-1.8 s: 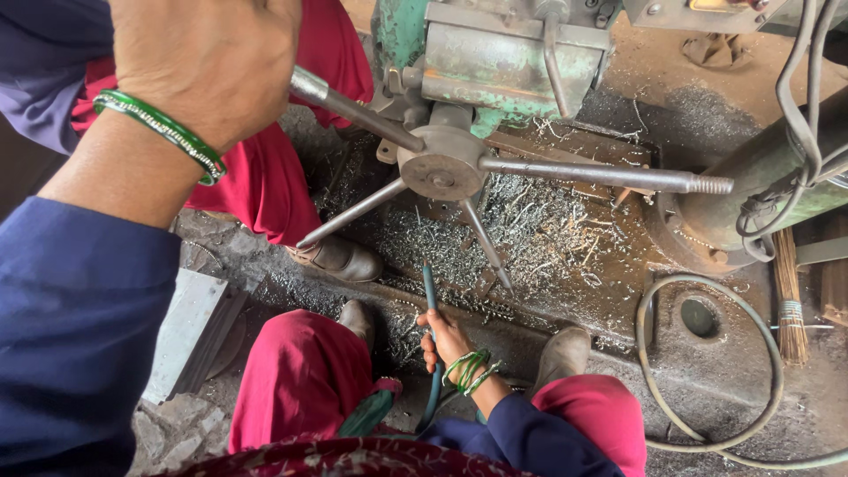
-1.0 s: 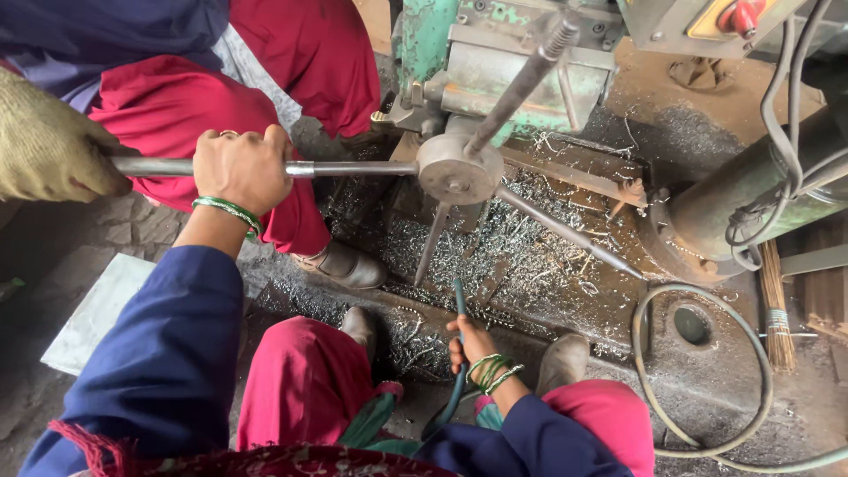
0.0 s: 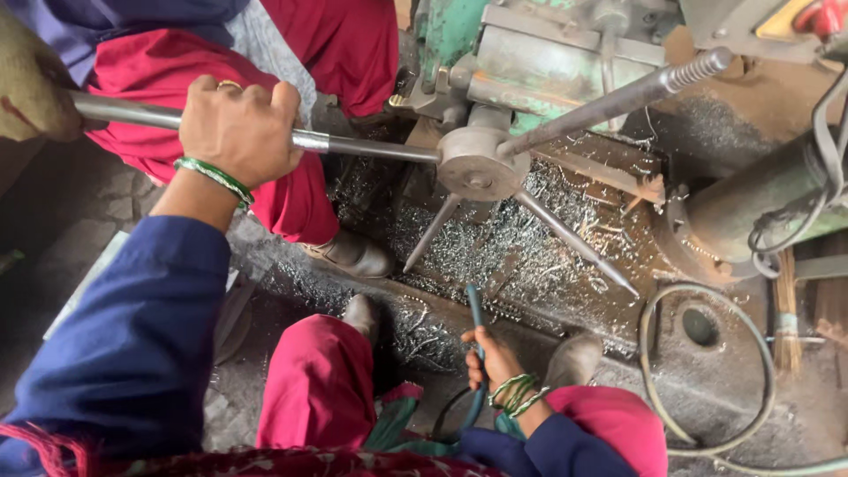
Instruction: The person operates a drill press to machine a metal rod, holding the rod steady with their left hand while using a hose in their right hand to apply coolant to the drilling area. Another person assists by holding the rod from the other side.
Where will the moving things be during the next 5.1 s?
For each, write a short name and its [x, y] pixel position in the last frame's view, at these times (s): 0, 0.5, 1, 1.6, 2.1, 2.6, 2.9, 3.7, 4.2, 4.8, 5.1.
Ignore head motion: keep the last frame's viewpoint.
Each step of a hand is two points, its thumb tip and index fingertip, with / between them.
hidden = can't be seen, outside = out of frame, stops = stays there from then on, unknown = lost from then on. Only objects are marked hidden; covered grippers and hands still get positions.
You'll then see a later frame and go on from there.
spoked metal drill press feed wheel: [480, 167] [461, 163] [462, 169] [459, 180] [465, 187] [465, 184] [467, 182] [464, 182] [467, 183] [472, 179] [463, 185]
teal coolant hose: [481, 354] [484, 352] [479, 348] [474, 345] [475, 345] [474, 343] [473, 337] [476, 343] [475, 344] [475, 346] [472, 340]
left hand: [295, 134]/[278, 117] [292, 118]/[277, 110] [302, 146]/[284, 132] [299, 159]/[277, 146] [291, 158]/[278, 157] [294, 163]/[275, 157] [294, 161]/[276, 160] [296, 170]/[275, 165] [294, 175]/[278, 170] [308, 181]/[291, 182] [293, 171]/[270, 168]
right hand: [484, 335]/[470, 347] [487, 325]/[470, 337] [479, 319]/[464, 332] [474, 316]/[460, 329] stops

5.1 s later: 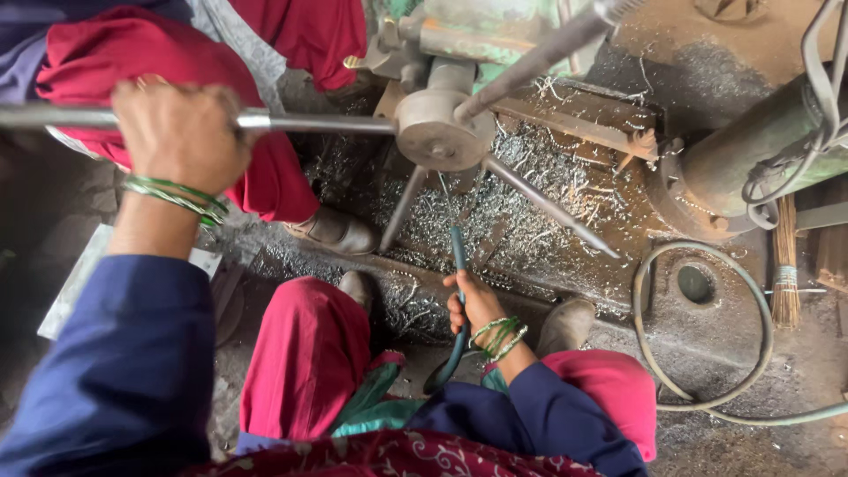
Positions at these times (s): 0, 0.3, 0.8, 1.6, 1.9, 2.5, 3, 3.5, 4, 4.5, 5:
left hand: [250, 126]/[223, 123] [227, 103]/[209, 105] [223, 122]/[211, 126] [246, 86]/[224, 86] [233, 71]/[209, 79] [236, 84]/[212, 85] [226, 95]/[201, 102] [227, 110]/[210, 107] [228, 121]/[212, 119] [233, 129]/[205, 140] [213, 82]/[195, 97]
right hand: [463, 271]/[448, 284] [463, 264]/[448, 276] [464, 261]/[448, 273] [467, 277]/[452, 289] [480, 274]/[464, 286] [473, 281]/[458, 293] [469, 279]/[452, 290] [469, 270]/[454, 282] stops

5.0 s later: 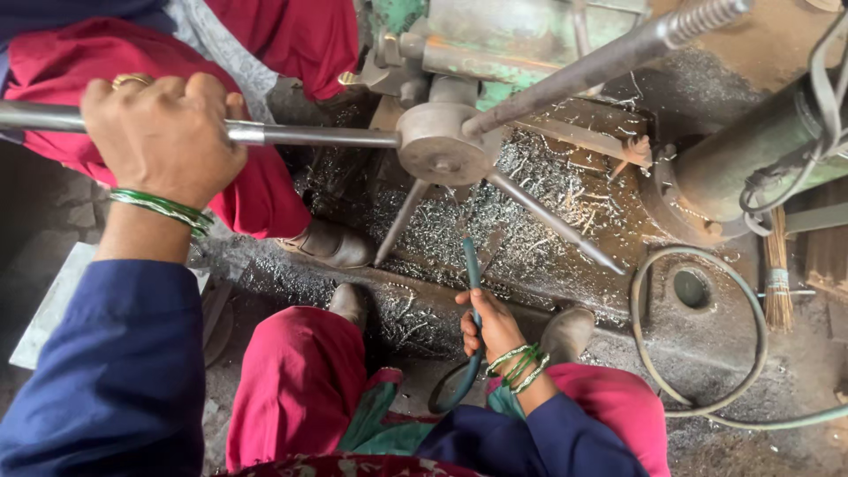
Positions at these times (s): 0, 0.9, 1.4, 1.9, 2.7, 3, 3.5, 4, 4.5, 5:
spoked metal drill press feed wheel: [447, 148] [453, 149] [444, 142] [444, 143] [454, 142] [450, 138] [457, 138] [459, 141] [470, 134] [469, 133]
teal coolant hose: [477, 318] [472, 320] [479, 323] [476, 319] [477, 313] [480, 309] [487, 310] [465, 324] [459, 319] [459, 318]
left hand: [215, 110]/[196, 126] [255, 150]/[244, 166] [249, 129]/[225, 111] [251, 145]/[226, 127] [269, 179]/[247, 159] [291, 194]/[247, 153] [275, 178]/[256, 191] [281, 188]/[262, 190] [297, 205]/[276, 191] [299, 210]/[273, 188]
right hand: [476, 291]/[459, 302] [472, 295]/[455, 306] [473, 296]/[460, 309] [471, 293]/[457, 305] [473, 288]/[459, 297] [474, 286]/[460, 295] [482, 281]/[469, 291] [458, 299]/[446, 311] [454, 294]/[441, 305] [453, 294]/[441, 306]

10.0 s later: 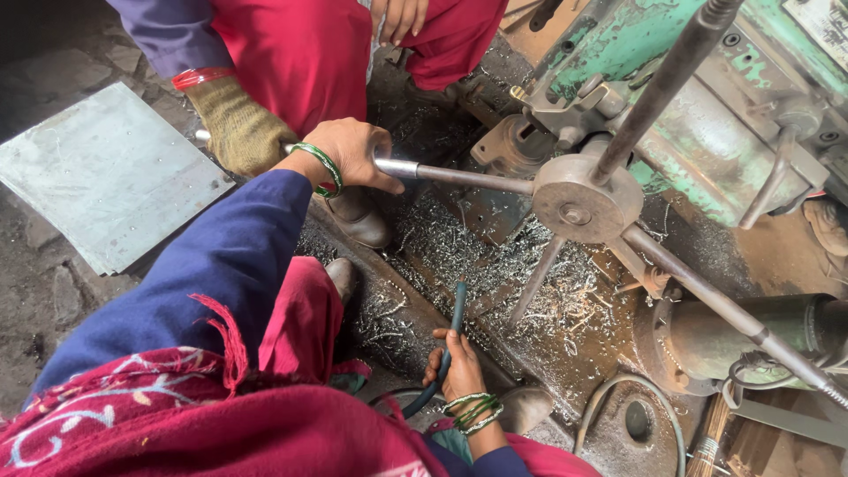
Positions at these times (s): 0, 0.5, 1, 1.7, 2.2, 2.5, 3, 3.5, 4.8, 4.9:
left hand: [397, 194]/[379, 159] [397, 194]/[380, 160] [397, 196]/[379, 160] [397, 197]/[380, 161] [399, 198]/[380, 162] [399, 198]/[381, 163] [398, 199]/[380, 165] [399, 201]/[381, 168] [402, 207]/[383, 176] [401, 210]/[383, 180]

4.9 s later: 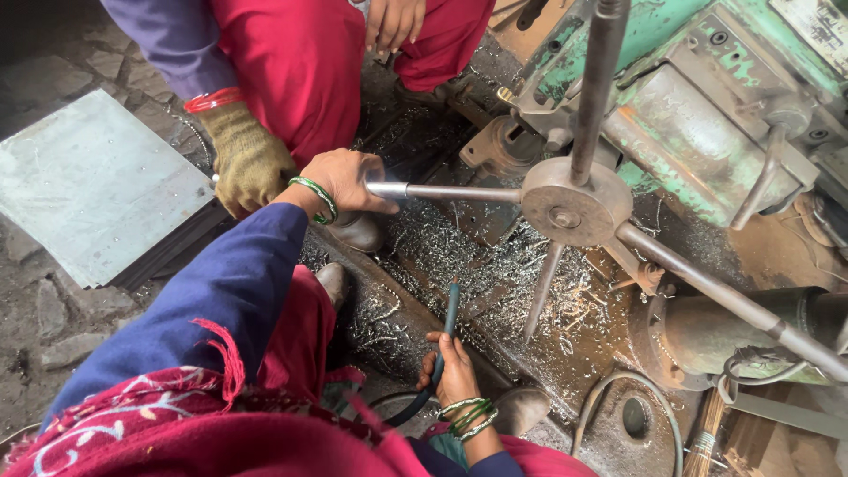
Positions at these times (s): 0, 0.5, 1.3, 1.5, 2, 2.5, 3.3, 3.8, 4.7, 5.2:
spoked metal drill press feed wheel: [574, 205] [571, 208] [578, 215] [608, 233] [668, 263] [603, 223] [528, 257] [646, 239] [679, 253] [720, 283]
teal coolant hose: [441, 358] [443, 357] [450, 368] [455, 368] [463, 364] [455, 370] [400, 414] [460, 387] [454, 379] [454, 369]
left hand: [393, 215]/[375, 185] [381, 207]/[368, 194] [421, 285]/[440, 233] [484, 287]/[516, 241] [724, 108]/[703, 1] [659, 65]/[635, 68] [577, 130]/[553, 139] [778, 99]/[733, 119] outside outside
right hand: [447, 334]/[430, 338] [448, 336]/[431, 339] [456, 342]/[439, 348] [461, 344]/[444, 349] [470, 340]/[452, 345] [460, 346]/[443, 351] [413, 375]/[396, 384] [473, 359]/[455, 364] [461, 356]/[443, 362] [457, 356]/[441, 361]

